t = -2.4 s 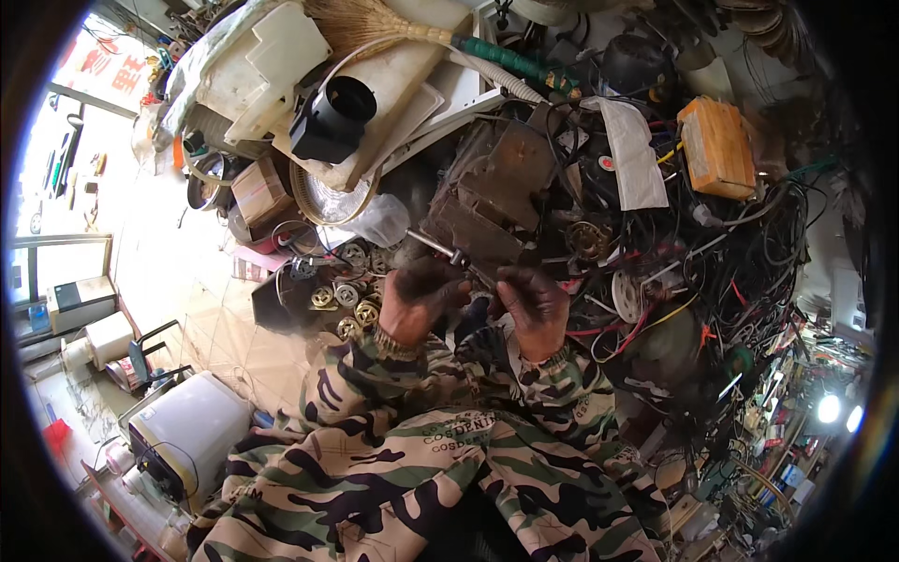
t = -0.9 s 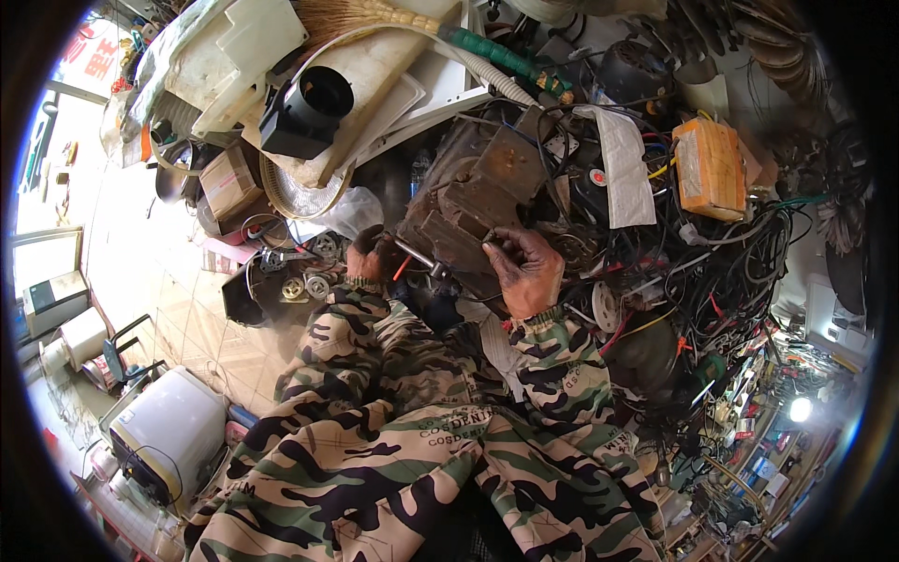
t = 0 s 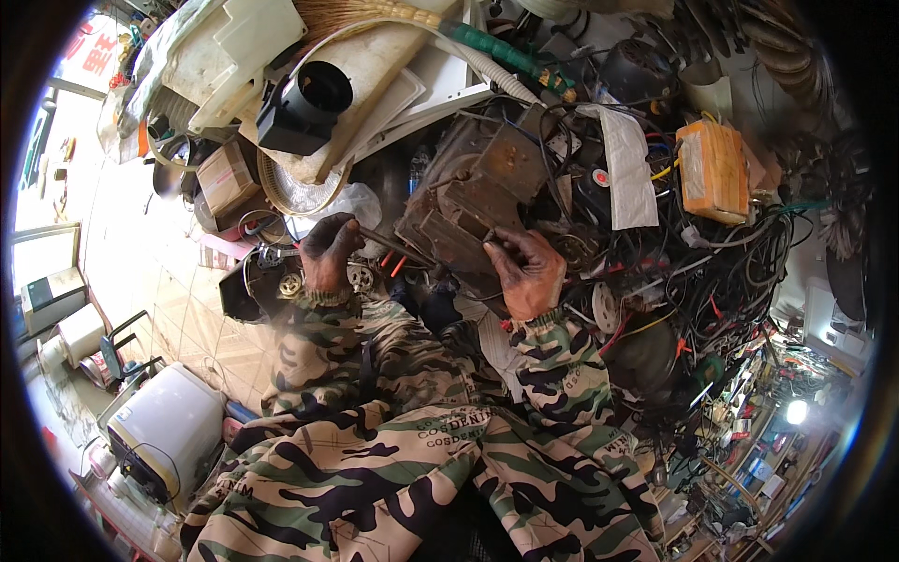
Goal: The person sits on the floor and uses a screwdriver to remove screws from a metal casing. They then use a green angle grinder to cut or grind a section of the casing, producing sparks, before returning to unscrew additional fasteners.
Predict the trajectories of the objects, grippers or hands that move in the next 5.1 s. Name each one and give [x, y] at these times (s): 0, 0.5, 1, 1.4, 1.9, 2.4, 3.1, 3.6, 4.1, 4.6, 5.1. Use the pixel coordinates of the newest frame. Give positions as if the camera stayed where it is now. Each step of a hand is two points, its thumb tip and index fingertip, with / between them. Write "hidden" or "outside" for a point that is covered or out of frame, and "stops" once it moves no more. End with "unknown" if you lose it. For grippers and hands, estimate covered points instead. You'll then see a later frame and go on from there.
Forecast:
steel vise handle rod: [395, 247] [436, 278] [470, 291] [469, 291] [471, 292] [473, 293] [472, 293] [466, 289] [396, 248] [393, 239] [410, 258]
left hand: [351, 221]/[352, 219] [432, 301]/[424, 287] [477, 329]/[476, 309] [477, 329]/[476, 309] [475, 329]/[475, 308] [486, 333]/[488, 315] [483, 324]/[485, 311] [437, 266]/[431, 261] [358, 220]/[365, 233] [350, 205]/[364, 210] [388, 237]/[389, 242]

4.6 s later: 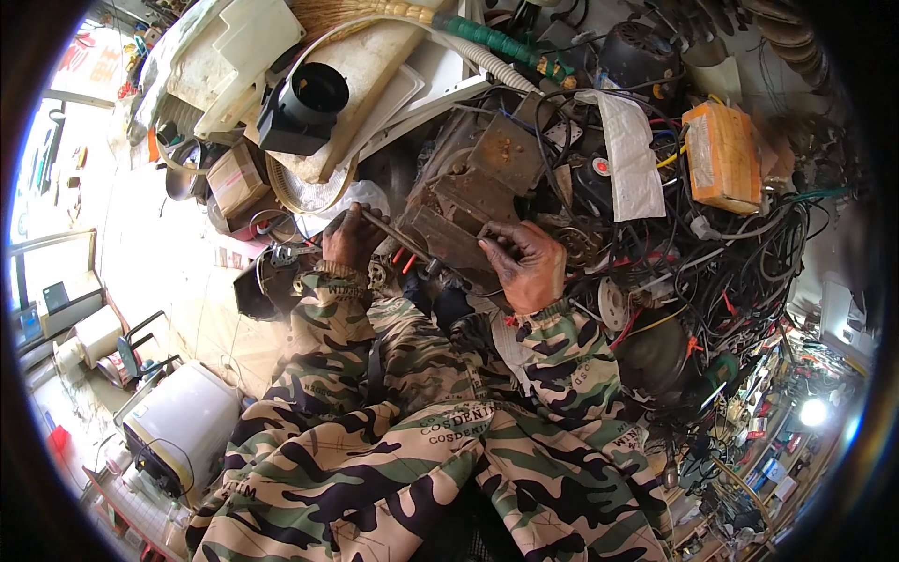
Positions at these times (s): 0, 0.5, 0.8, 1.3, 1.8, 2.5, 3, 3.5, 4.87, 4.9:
steel vise handle rod: [395, 236] [416, 254] hidden hidden hidden [421, 260] hidden hidden [425, 254] [424, 254]
left hand: [351, 203]/[365, 208] [393, 234]/[395, 239] [412, 251]/[409, 251] [424, 260]/[419, 254] [422, 262]/[420, 256] [425, 279]/[423, 254] [433, 268]/[432, 253] [421, 259]/[421, 251] [392, 237]/[398, 235] [397, 238]/[401, 234]

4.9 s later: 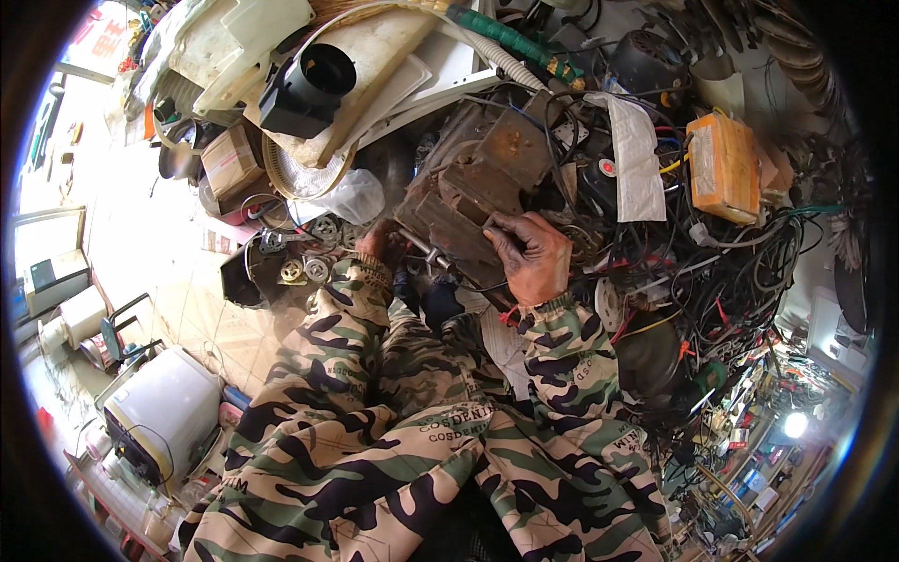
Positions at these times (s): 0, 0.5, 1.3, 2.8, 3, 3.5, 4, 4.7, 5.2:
green angle grinder: [708, 378] [708, 378] [708, 378] [708, 378] [708, 378] [704, 376] [702, 369] [708, 374] [704, 405]
steel vise handle rod: [419, 246] [396, 233] hidden hidden hidden hidden hidden hidden hidden
left hand: [392, 228]/[396, 225] [363, 188]/[371, 198] [488, 279]/[464, 289] [401, 225]/[396, 206] [386, 198]/[364, 181] [425, 214]/[399, 181] [434, 240]/[425, 235] [472, 313]/[460, 296] [631, 445]/[659, 395]
right hand: [492, 230]/[497, 216] [490, 232]/[496, 220] [531, 208]/[527, 197] [539, 370]/[548, 360] [625, 405]/[626, 401] [681, 377]/[677, 375] [691, 374]/[678, 363] [690, 381]/[678, 369] [662, 399]/[673, 370]

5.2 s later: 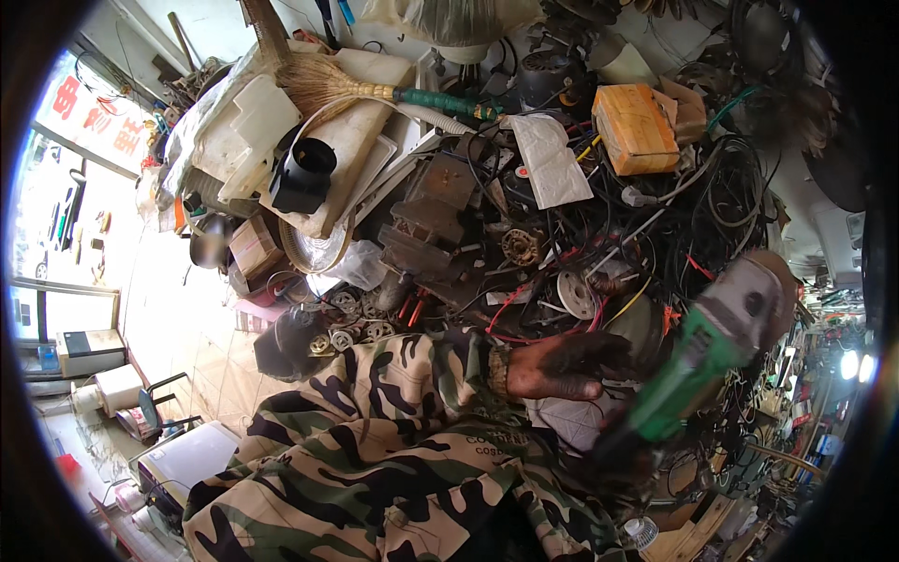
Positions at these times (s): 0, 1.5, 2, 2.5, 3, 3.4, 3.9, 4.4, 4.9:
green angle grinder: [698, 358] [454, 273] [417, 272] [394, 268] [408, 275] [423, 278] [427, 280] [423, 267] [432, 270]
left hand: [595, 396]/[626, 349] [430, 364]/[431, 294] [433, 378]/[421, 289] [423, 362]/[427, 279] [437, 350]/[410, 276] [450, 352]/[423, 276] [450, 352]/[427, 281] [447, 348]/[420, 276] [450, 343]/[429, 275]
right hand: [652, 367]/[665, 341] [419, 270]/[444, 229] [415, 320]/[438, 276] [413, 323]/[433, 272] [420, 316]/[430, 274] [447, 312]/[454, 274] [457, 316]/[458, 288] [455, 304]/[455, 287] [456, 302]/[456, 286]

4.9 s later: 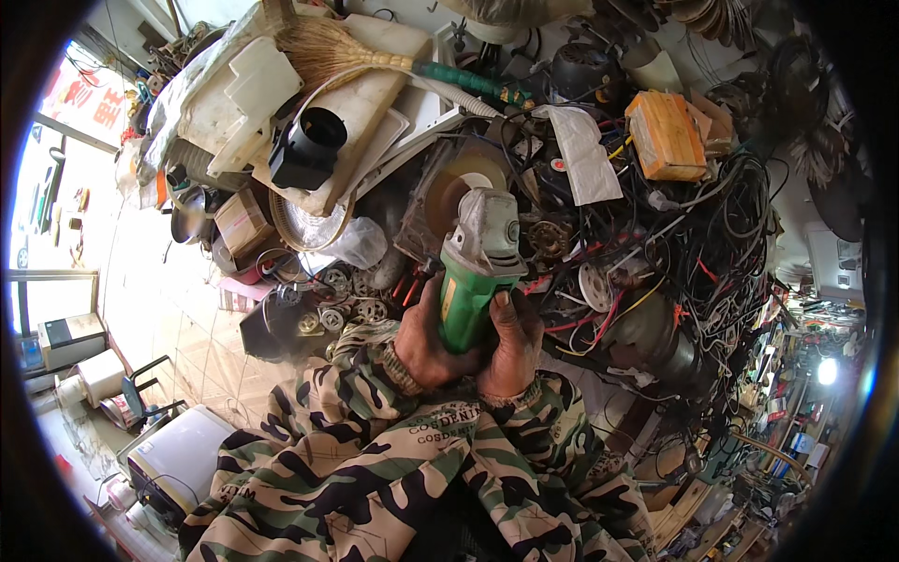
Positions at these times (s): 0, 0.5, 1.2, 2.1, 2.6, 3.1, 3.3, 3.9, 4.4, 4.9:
green angle grinder: [478, 273] [477, 277] [503, 283] [504, 296] [499, 297] stops
left hand: [485, 345]/[459, 273] [479, 347]/[444, 270] [477, 370]/[472, 323] [489, 375]/[486, 338] [489, 378]/[485, 345] [486, 380]/[483, 346] stops
right hand: [494, 304]/[487, 285] [486, 316]/[484, 292] [490, 292]/[500, 273] [490, 304]/[511, 291] [480, 302]/[487, 296] [478, 308]/[486, 302] [483, 302]/[495, 299] [480, 305]/[490, 302] [481, 309]/[485, 306] [480, 311]/[497, 302]

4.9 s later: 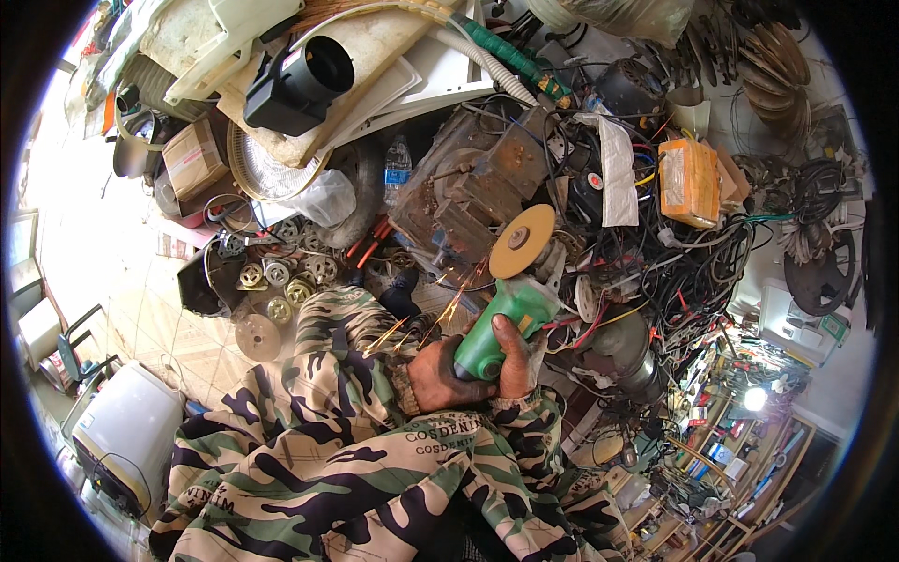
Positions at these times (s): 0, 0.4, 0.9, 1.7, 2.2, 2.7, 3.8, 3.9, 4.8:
left hand: [492, 395]/[482, 352] [491, 397]/[483, 355] [494, 394]/[483, 353] [491, 400]/[483, 350] [494, 401]/[480, 352] [491, 400]/[485, 352] [496, 394]/[478, 351] [498, 382]/[470, 338] [498, 393]/[492, 341]

